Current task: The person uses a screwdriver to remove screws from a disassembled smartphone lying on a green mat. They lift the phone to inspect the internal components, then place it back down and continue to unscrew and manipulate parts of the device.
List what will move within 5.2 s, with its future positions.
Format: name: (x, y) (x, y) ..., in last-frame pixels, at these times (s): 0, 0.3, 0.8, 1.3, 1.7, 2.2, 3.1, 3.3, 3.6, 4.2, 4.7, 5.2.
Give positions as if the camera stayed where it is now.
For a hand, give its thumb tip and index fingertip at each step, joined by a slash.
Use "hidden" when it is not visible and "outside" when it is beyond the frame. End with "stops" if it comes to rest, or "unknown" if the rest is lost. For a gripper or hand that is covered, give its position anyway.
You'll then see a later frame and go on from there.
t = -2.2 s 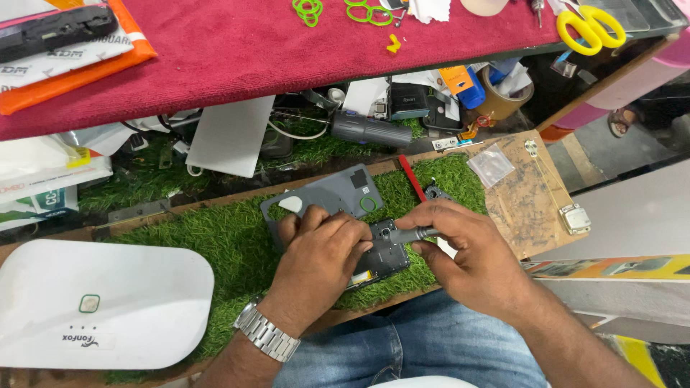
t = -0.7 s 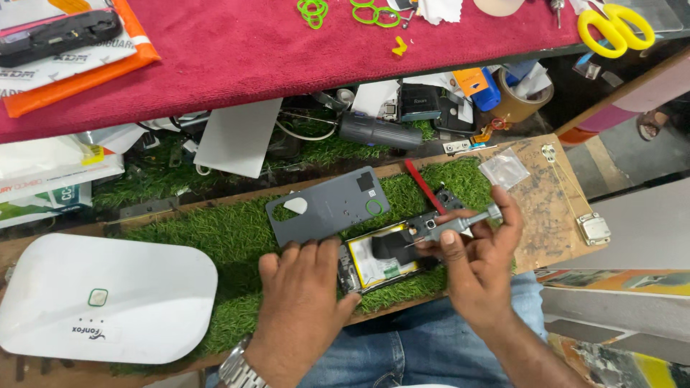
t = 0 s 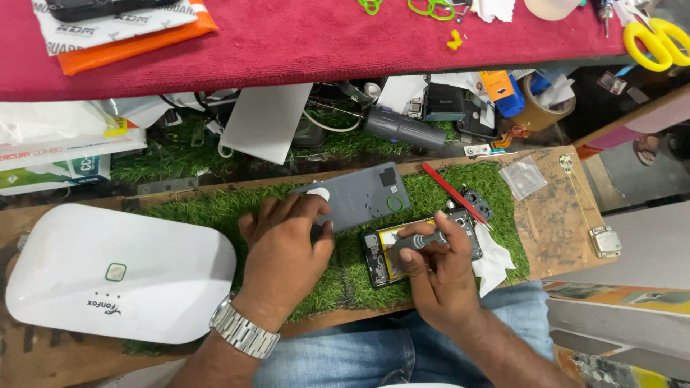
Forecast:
grey precision screwdriver: (418, 241) (393, 255) (394, 249) (395, 244) (396, 240) (404, 241) (425, 219) (416, 220) (408, 221) (396, 221) (383, 220) (390, 215)
left hand: (332, 232)/(325, 211) (350, 226)/(348, 219) (365, 215)/(363, 215) (366, 211)/(365, 208) (375, 213)/(358, 200) (370, 249)/(376, 237) (366, 236)/(368, 233) (375, 245)/(375, 234) (380, 266)/(374, 229) (347, 237)/(347, 216) (338, 221)/(339, 208) (341, 218)/(343, 210)
right hand: (405, 255)/(434, 214) (412, 266)/(400, 245) (410, 266)/(377, 221) (389, 245)/(387, 195) (388, 253)/(398, 225) (400, 257)/(407, 227) (407, 234)/(437, 199) (401, 238)/(425, 200) (400, 234)/(409, 201) (390, 234)/(366, 200) (379, 227)/(362, 185) (374, 225)/(389, 191)

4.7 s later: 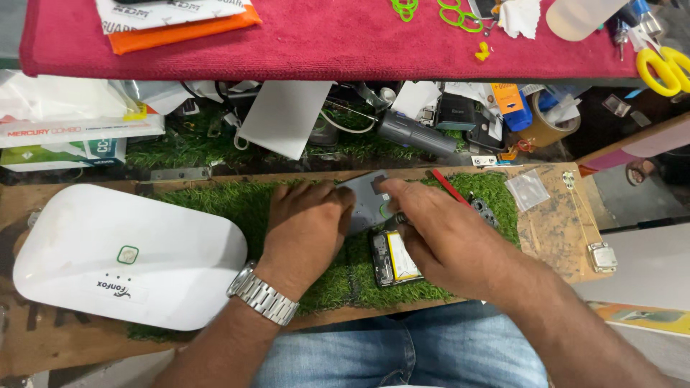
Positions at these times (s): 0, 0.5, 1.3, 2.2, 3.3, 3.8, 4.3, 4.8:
grey precision screwdriver: (399, 219) (398, 216) (403, 228) (397, 228) (423, 228) (411, 252) (401, 259) (436, 244)
left hand: (346, 219)/(348, 206) (347, 216)/(350, 209) (364, 228)/(351, 218) (364, 252)/(364, 236) (381, 248)/(374, 238) (382, 284)/(382, 258) (382, 284)/(383, 254) (388, 257)/(384, 248)
right hand: (394, 225)/(381, 183) (382, 225)/(399, 193) (393, 244)/(402, 203) (392, 243)/(403, 205) (402, 241)/(445, 208) (397, 262)/(424, 246) (403, 268)/(413, 258) (425, 256)/(460, 235)

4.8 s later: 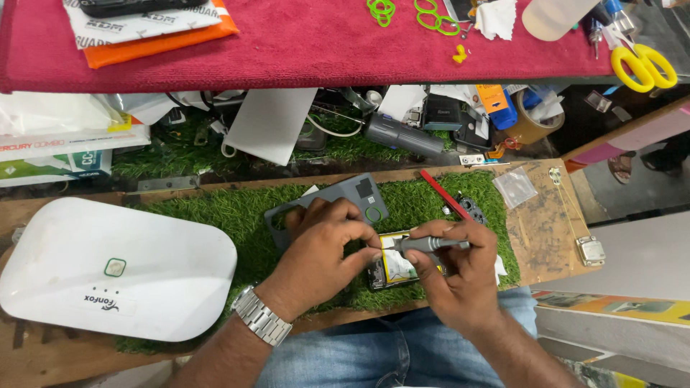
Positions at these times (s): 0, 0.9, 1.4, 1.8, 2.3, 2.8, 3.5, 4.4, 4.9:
grey precision screwdriver: (425, 245) (436, 230) (411, 242) (401, 245) hidden hidden hidden (408, 243) (411, 250)
left hand: (378, 259)/(373, 250) (380, 244)/(377, 235) (377, 292)/(378, 242) (371, 304)/(377, 236) (339, 237)/(337, 223) (343, 236)/(348, 225) (355, 238)/(345, 221) (366, 263)/(362, 257) (371, 273)/(372, 261)
right hand: (415, 257)/(447, 234) (419, 240)/(464, 209) (402, 258)/(437, 207) (395, 257)/(412, 215) (397, 264)/(376, 232) (387, 255)/(361, 197) (379, 254)/(361, 223) (404, 242)/(403, 226) (415, 261)/(404, 236)

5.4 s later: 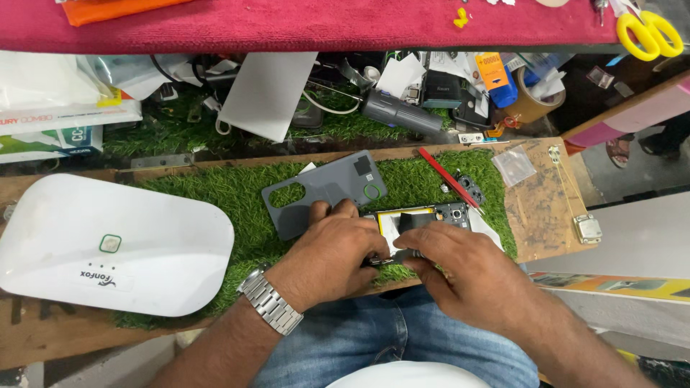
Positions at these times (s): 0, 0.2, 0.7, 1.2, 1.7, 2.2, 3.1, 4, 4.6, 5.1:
grey precision screwdriver: (404, 255) (401, 257) hidden hidden hidden hidden (423, 234) hidden hidden hidden
left hand: (371, 284)/(381, 263) (371, 283)/(381, 263) (345, 214)/(344, 205) (354, 217)/(348, 213) (338, 217)/(337, 199) (376, 235)/(370, 230) (378, 241)/(373, 233) (362, 272)/(369, 257) (353, 234)/(355, 223) (362, 215)/(358, 195)
right hand: (419, 268)/(405, 247) (417, 269)/(401, 246) (411, 278)/(381, 238) (405, 277)/(375, 227) (394, 275)/(381, 221) (395, 278)/(391, 236) (430, 235)/(426, 226) (409, 294)/(385, 271) (392, 273)/(381, 237) (396, 285)/(366, 243)

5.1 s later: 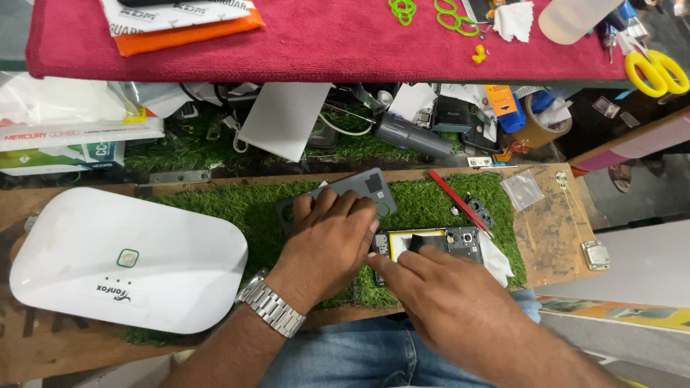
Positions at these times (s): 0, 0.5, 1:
left hand: (372, 233)/(369, 214) (380, 254)/(377, 251) (381, 252)/(382, 247)
right hand: (406, 304)/(378, 262) (412, 317)/(383, 274) (429, 240)/(428, 223)

